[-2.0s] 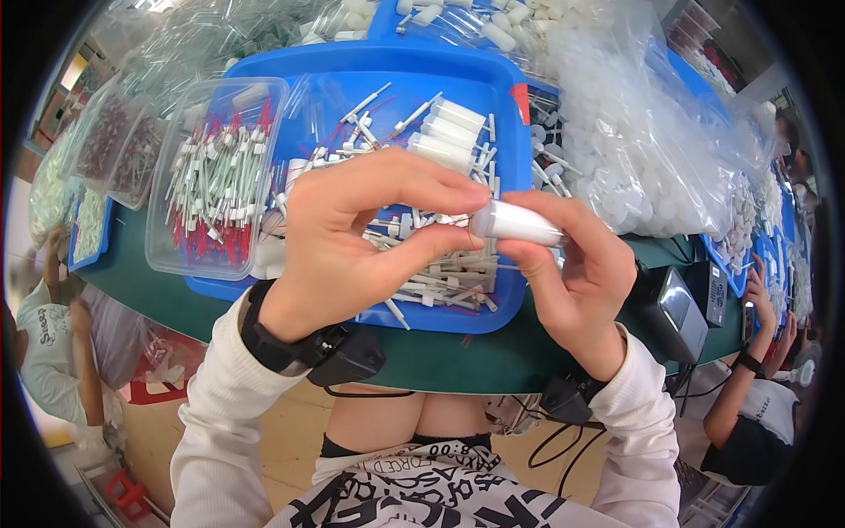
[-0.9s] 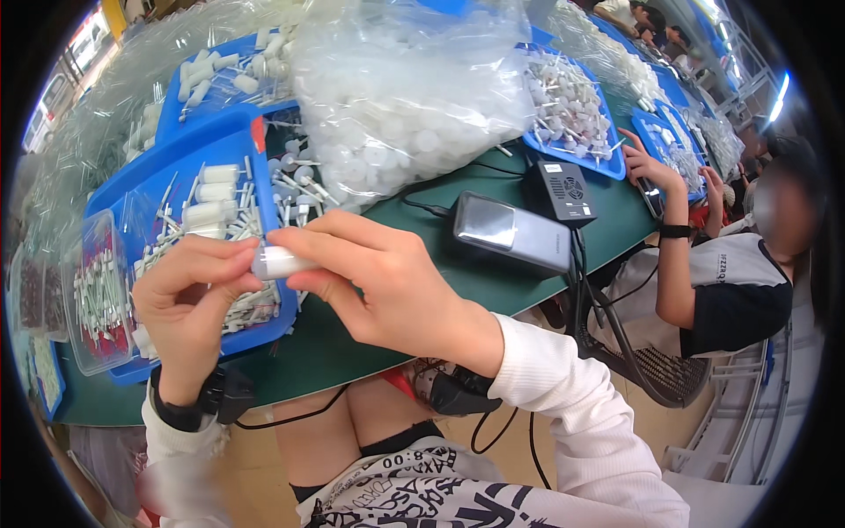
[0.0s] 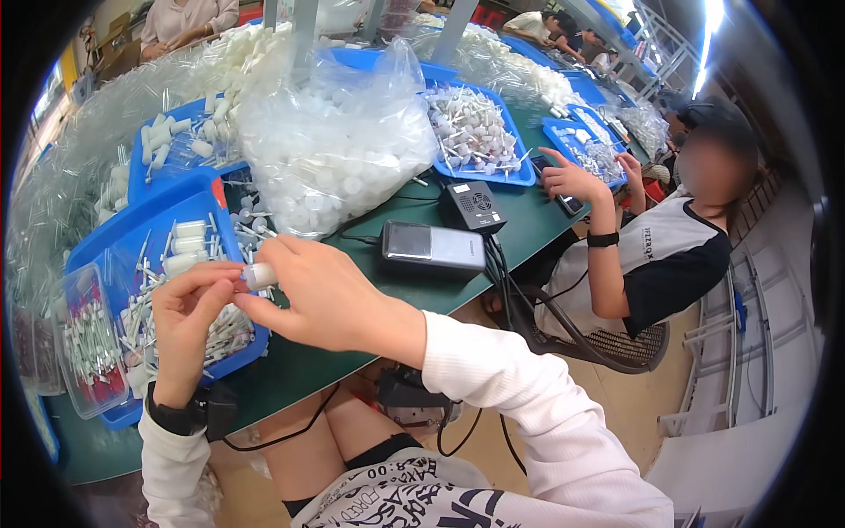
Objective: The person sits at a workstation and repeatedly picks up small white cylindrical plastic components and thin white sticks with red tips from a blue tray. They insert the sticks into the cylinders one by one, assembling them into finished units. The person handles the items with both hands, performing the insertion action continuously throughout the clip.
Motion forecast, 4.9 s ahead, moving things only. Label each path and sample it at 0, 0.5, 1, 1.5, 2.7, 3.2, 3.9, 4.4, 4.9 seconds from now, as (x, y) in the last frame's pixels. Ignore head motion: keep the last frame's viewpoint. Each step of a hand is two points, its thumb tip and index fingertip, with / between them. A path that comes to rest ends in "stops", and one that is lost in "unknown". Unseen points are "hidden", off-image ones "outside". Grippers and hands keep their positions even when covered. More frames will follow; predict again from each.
assembled white cylinder in clear capped tube: (260, 276) (235, 232) (242, 235) (257, 243) (252, 242) (252, 245) (226, 258) (214, 249) (194, 239)
left hand: (226, 284)/(236, 270) (178, 262)/(195, 247) (171, 257)/(197, 250) (170, 258)/(203, 254) (173, 259)/(200, 255) (176, 258)/(203, 254) (209, 273)/(199, 239) (201, 271)/(184, 247) (187, 264)/(168, 237)
right hand: (255, 298)/(275, 271) (239, 203)/(252, 250) (251, 186)/(230, 239) (246, 210)/(264, 251) (243, 213)/(262, 257) (249, 211)/(262, 261) (231, 276)/(206, 231) (218, 267)/(211, 235) (231, 241)/(227, 230)

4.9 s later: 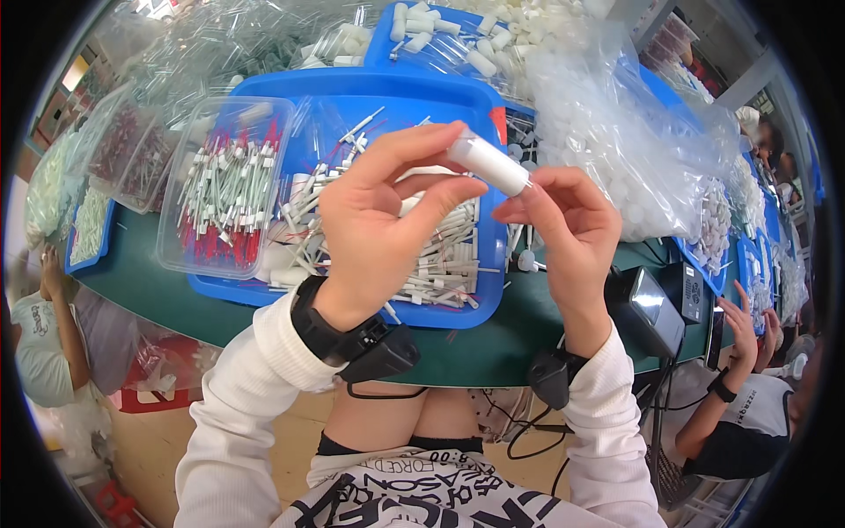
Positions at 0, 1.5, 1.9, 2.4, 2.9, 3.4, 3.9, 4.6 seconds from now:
assembled white cylinder in clear capped tube: (490, 164) hidden (414, 239) stops
thin white stick with translucent cap: hidden hidden hidden hidden (410, 155) (390, 126) (402, 138) (401, 116)
left hand: (466, 186)/(461, 139) (372, 159)/(376, 120) (388, 206)/(407, 174) (388, 225)/(414, 204) (401, 171)/(409, 138) (388, 153)/(383, 120) (402, 159)/(397, 126) (381, 133)/(374, 102)
right hand: (530, 195)/(526, 179) (567, 121)/(554, 113) (466, 206)/(455, 151) (546, 166)/(549, 163) (464, 177)/(461, 165) (486, 49)/(497, 49) (457, 62)/(468, 55) (470, 59)/(476, 47)

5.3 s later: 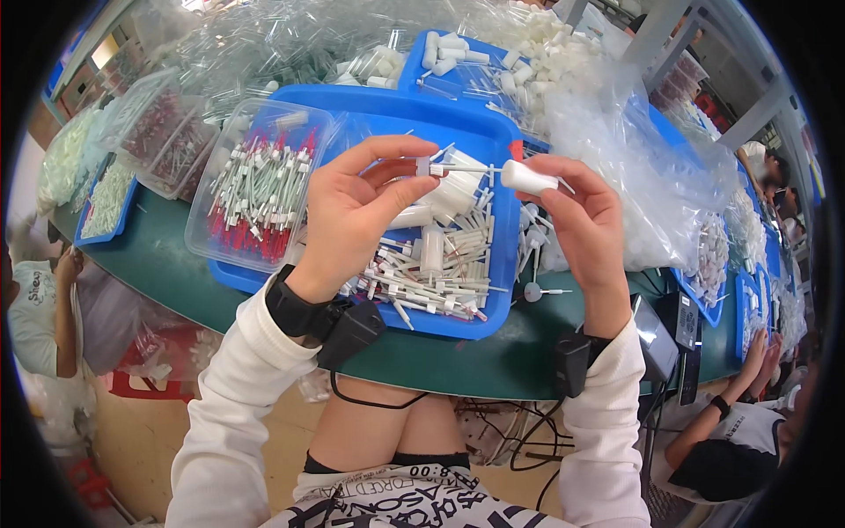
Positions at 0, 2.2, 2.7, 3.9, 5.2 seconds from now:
thin white stick with translucent cap: (453, 168) (413, 182) (413, 188) (419, 214) hidden
white cylinder: (528, 178) (451, 183) (448, 188) (454, 221) (484, 221)
clear plastic tube: hidden hidden (525, 182) (493, 221) (486, 222)
left hand: (429, 188)/(431, 149) (439, 195)/(433, 173) (443, 201)/(438, 176) (446, 221)/(446, 209) (439, 234)/(455, 203)
right hand: (546, 195)/(536, 163) (537, 172)/(541, 150) (547, 205)/(544, 174) (505, 238)/(514, 207) (484, 234)/(483, 204)

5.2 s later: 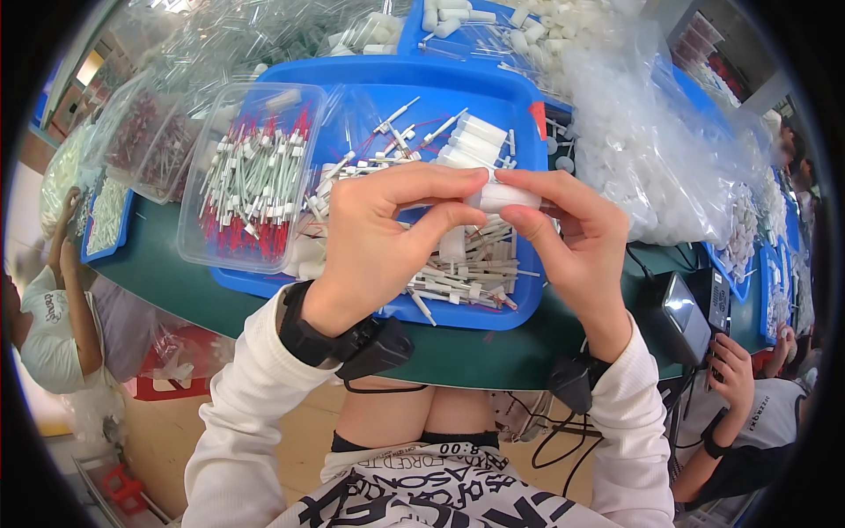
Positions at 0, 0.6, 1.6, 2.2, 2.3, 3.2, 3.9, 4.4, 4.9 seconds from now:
thin white stick with translucent cap: hidden (471, 193) (486, 205) (484, 187) (482, 193) (553, 171) (563, 188) (569, 201) (571, 205)
white cylinder: (510, 198) (515, 196) (523, 213) (524, 198) (522, 205) (547, 204) (576, 226) (566, 230) (564, 230)
clear plastic tube: (512, 198) (517, 197) (526, 213) (527, 199) (525, 206) (548, 206) (576, 227) (566, 231) (564, 231)
left hand: (458, 214)/(475, 178) (457, 210)/(472, 177) (465, 228)/(481, 189) (467, 203)/(477, 163) (462, 209)/(474, 177) (452, 173)/(442, 129) (440, 170)/(457, 146) (452, 181)/(464, 156) (456, 185)/(467, 158)
right hand: (511, 212)/(508, 178) (512, 211)/(519, 173) (501, 231)/(511, 188) (516, 222)/(521, 175) (513, 226)/(519, 180) (585, 166)/(509, 161) (589, 185)/(583, 237) (585, 167)/(572, 224) (585, 169)/(559, 218)

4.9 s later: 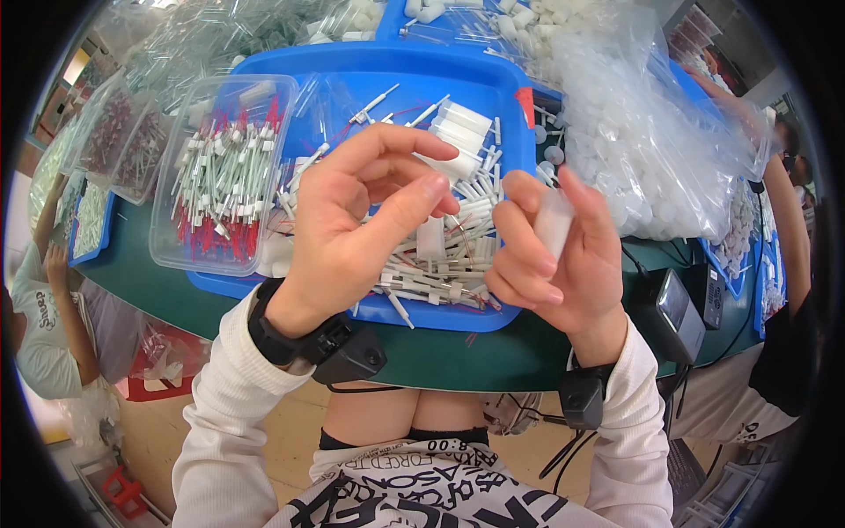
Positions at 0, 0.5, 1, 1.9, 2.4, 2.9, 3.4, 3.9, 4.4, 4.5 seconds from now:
thin white stick with translucent cap: (561, 199) (564, 196) (568, 193) (487, 221) (451, 180) (477, 192) hidden hidden hidden hidden
white cylinder: (552, 228) (565, 225) (560, 223) (496, 251) (485, 182) (495, 212) (607, 194) (437, 160) stops
clear plastic tube: (552, 230) (565, 227) (560, 224) (497, 252) (488, 182) (496, 214) (607, 195) (437, 160) stops
left hand: (431, 179)/(445, 149) (437, 187)/(450, 158) (438, 188)/(452, 156) (462, 254)/(485, 197) (443, 208)/(447, 152) (465, 224)/(466, 131) (410, 195)/(445, 162) (392, 207)/(426, 195) (406, 191)/(426, 176) (408, 192)/(425, 177)
right hand: (576, 160)/(547, 214) (572, 173)/(569, 225) (591, 150)/(556, 203) (583, 169)/(483, 155) (538, 194)/(537, 172) (482, 221)/(481, 206) (627, 145)/(586, 223) (494, 150)/(499, 126) (518, 31)/(514, 16) (513, 33)/(512, 23)

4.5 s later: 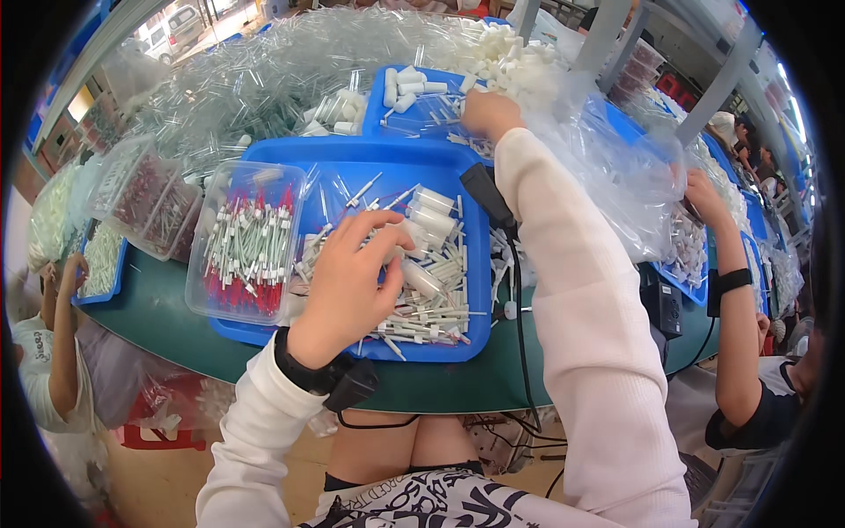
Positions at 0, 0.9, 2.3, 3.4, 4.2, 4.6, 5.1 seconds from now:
white cylinder: hidden hidden (385, 212) (396, 222) (435, 279) (501, 230) (493, 248)
white cylinder: hidden hidden (491, 254) (442, 269) stops
thin white stick with translucent cap: hidden hidden hidden (510, 242) (463, 240) (430, 238) (433, 246)
left hand: (392, 259)/(404, 247) (316, 205)/(309, 179) (387, 224)/(380, 199) (398, 232)/(401, 209) (420, 262)/(435, 249) (408, 250)/(404, 212) (413, 264)/(407, 233)
right hand: (472, 111)/(471, 101) (487, 57)/(488, 49) (491, 256)/(504, 240) (528, 238)/(537, 235) (447, 287)/(443, 254) (500, 249)/(502, 219) (491, 263)/(491, 235)

